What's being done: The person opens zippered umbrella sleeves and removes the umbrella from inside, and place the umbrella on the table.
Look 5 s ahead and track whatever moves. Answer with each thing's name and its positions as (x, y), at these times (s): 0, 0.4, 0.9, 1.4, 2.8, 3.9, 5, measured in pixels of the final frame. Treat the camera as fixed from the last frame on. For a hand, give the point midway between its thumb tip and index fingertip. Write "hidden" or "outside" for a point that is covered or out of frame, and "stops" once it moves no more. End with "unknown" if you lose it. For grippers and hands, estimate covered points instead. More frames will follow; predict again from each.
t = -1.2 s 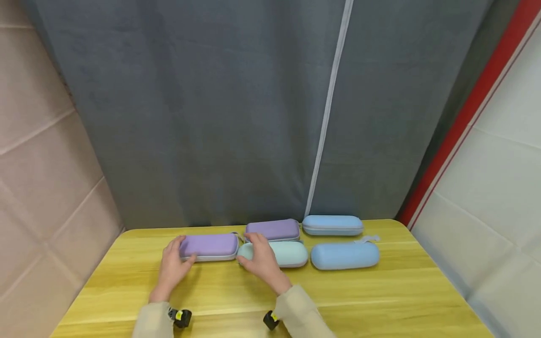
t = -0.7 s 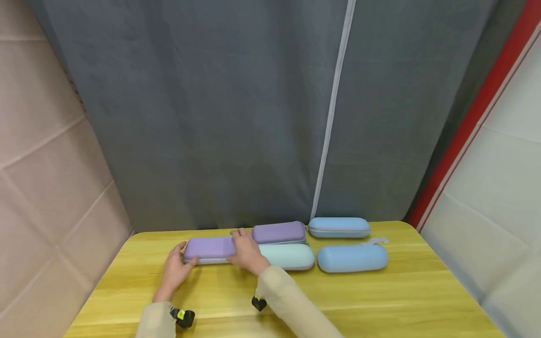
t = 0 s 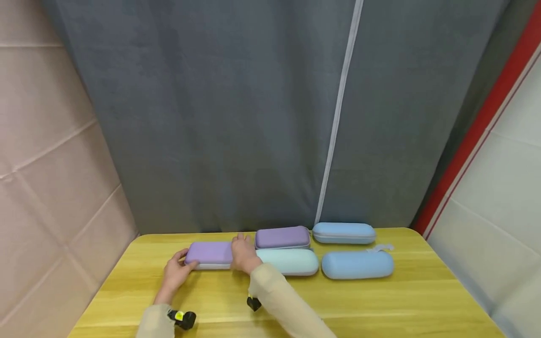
purple zippered umbrella case: (215, 254) (207, 267) (204, 294) (232, 306) (268, 315) stops
left hand: (188, 258) (180, 271) (177, 299) (205, 310) (247, 314) (247, 315) (248, 321)
right hand: (232, 259) (225, 269) (226, 297) (255, 312) (297, 299) (301, 302) (312, 335)

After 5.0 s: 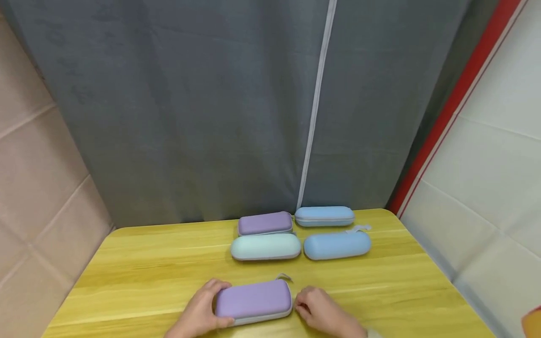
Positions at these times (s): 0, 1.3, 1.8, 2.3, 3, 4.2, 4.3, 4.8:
purple zippered umbrella case: (253, 302) (252, 314) (250, 315) (250, 314) (249, 316) (252, 302) (251, 300) (253, 295)
right hand: (296, 314) (277, 327) (268, 337) outside outside (290, 316) stops

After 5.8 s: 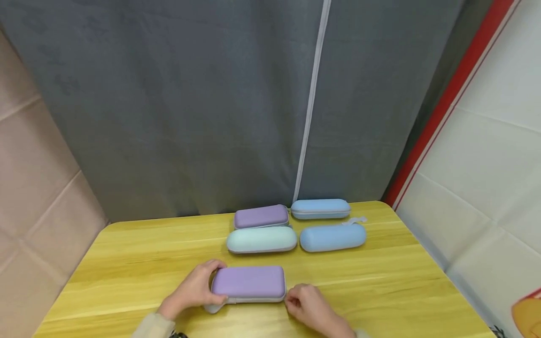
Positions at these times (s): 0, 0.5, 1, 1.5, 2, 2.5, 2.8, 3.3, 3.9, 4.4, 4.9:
purple zippered umbrella case: (248, 284) (248, 283) (248, 283) (248, 283) (247, 283) (247, 282) (247, 283) (248, 293) (246, 297) stops
left hand: (226, 286) (226, 287) (226, 287) (226, 286) (226, 286) (226, 285) (224, 284) (222, 278) (234, 267) (244, 280) (236, 282)
right hand: (288, 309) (275, 313) (265, 312) (253, 312) (238, 314) (244, 297) (269, 278) (271, 306) (258, 333) (269, 302) (261, 293)

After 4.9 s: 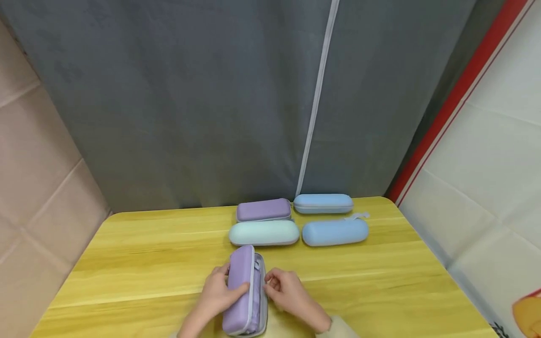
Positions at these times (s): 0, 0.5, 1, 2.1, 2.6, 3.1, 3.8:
folded purple umbrella: (255, 295) (248, 294) (248, 294) (253, 288) (267, 280) (301, 286) (357, 293)
left hand: (238, 276) (226, 279) (226, 279) (228, 279) (228, 278) (228, 279) (218, 281)
right hand: (263, 287) (250, 271) (243, 274) (250, 264) (264, 258) (296, 263) (353, 271)

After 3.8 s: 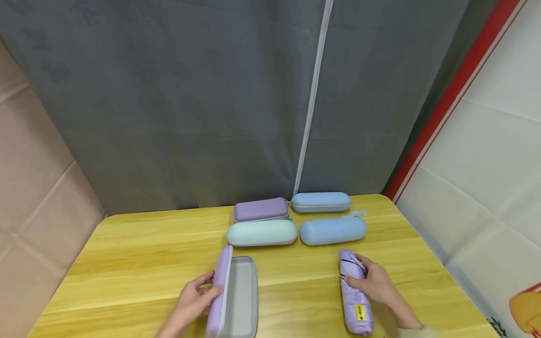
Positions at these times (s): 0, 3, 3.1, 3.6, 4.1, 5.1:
purple zippered umbrella case: (233, 295) (93, 318) stops
folded purple umbrella: (356, 292) (440, 308) stops
left hand: (215, 282) (104, 301) (122, 290) (191, 255) (217, 235) (226, 235)
right hand: (352, 269) (403, 266) (391, 262) (330, 253) (296, 239) (281, 235)

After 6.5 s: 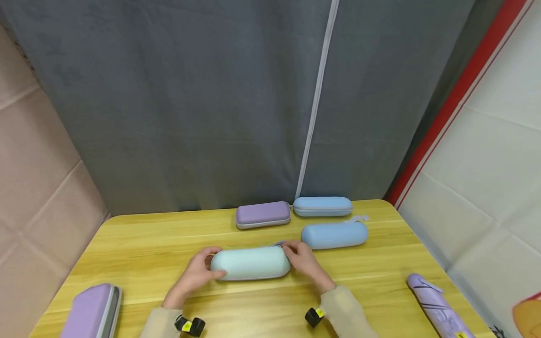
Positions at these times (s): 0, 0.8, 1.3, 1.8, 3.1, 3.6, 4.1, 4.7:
mint green umbrella case: (250, 263) (251, 264) (251, 264) (250, 264) (252, 266) (252, 265) (251, 266) (251, 274)
right hand: (283, 248) (282, 250) (282, 251) (282, 251) (293, 263) (292, 273) (287, 275) (276, 277)

